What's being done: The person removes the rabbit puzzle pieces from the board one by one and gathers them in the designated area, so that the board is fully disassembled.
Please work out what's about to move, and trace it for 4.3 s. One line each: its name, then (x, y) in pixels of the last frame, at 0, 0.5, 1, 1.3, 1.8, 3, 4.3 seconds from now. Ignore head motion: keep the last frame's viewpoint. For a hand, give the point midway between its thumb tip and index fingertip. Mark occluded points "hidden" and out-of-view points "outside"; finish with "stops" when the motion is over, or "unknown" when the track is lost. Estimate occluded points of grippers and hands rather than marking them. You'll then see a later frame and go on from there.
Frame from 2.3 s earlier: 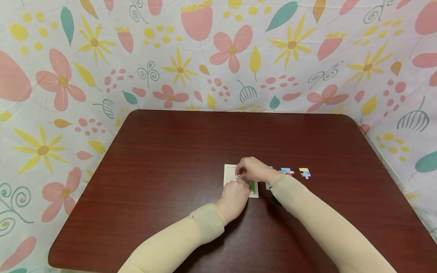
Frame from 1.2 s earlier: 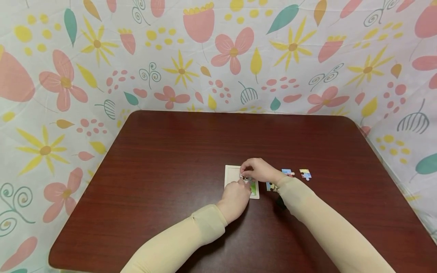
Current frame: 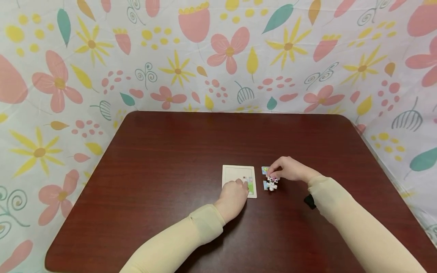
white and pink rabbit-face puzzle piece: (272, 182) (285, 187) (290, 188) stops
right hand: (277, 177) (289, 180) (292, 180) (293, 180) (284, 172) (252, 180) (252, 178)

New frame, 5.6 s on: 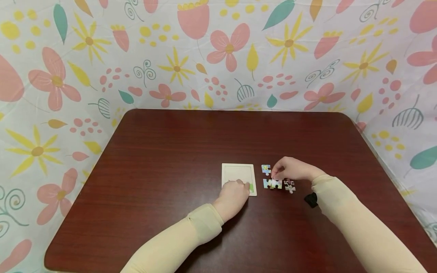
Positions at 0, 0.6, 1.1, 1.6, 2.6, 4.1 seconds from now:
white and pale blue puzzle piece: (275, 184) (307, 188) stops
left hand: (249, 189) (249, 190) (250, 188) (249, 190) (246, 199) (244, 206)
right hand: (281, 178) (311, 184) (311, 182) (312, 184) (242, 181) (236, 183)

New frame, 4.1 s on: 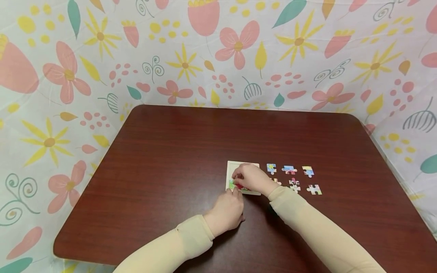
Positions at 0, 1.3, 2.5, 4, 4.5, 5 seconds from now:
green corner puzzle piece with top tab: (233, 185) (233, 184) (260, 188) (276, 200) stops
right hand: (241, 181) (239, 181) (267, 183) (281, 193) (282, 193) (278, 184)

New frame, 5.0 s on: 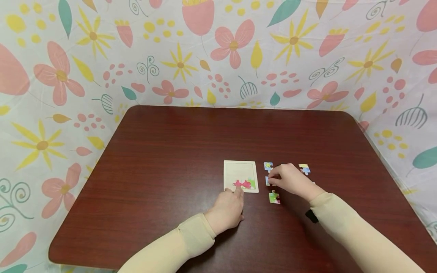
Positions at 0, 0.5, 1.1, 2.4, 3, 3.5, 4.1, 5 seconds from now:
red puzzle piece: (241, 184) (241, 184) (239, 185) (239, 185) (241, 184) (243, 183) (256, 185) (279, 192)
left hand: (249, 204) (250, 203) (256, 204) stops
right hand: (276, 183) (246, 180) (243, 185) (244, 182) (245, 181) (248, 178) (260, 179) (284, 186)

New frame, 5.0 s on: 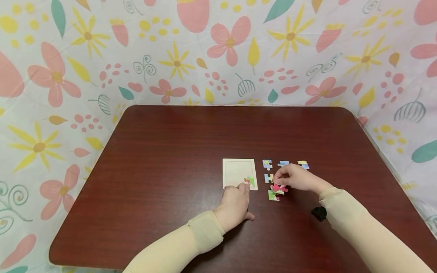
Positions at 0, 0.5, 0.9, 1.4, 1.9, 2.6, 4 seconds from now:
red puzzle piece: (279, 189) (292, 196) (296, 198) stops
right hand: (283, 183) (295, 190) (299, 192) (298, 194) (293, 185) (254, 180) (256, 177)

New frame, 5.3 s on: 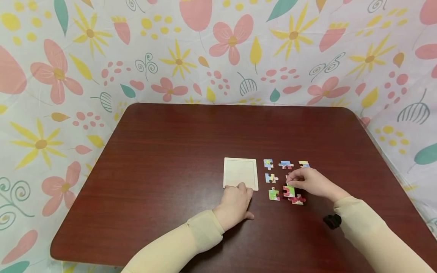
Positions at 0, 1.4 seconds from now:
green and red corner puzzle piece: (289, 191) (317, 200)
right hand: (294, 184) (322, 193)

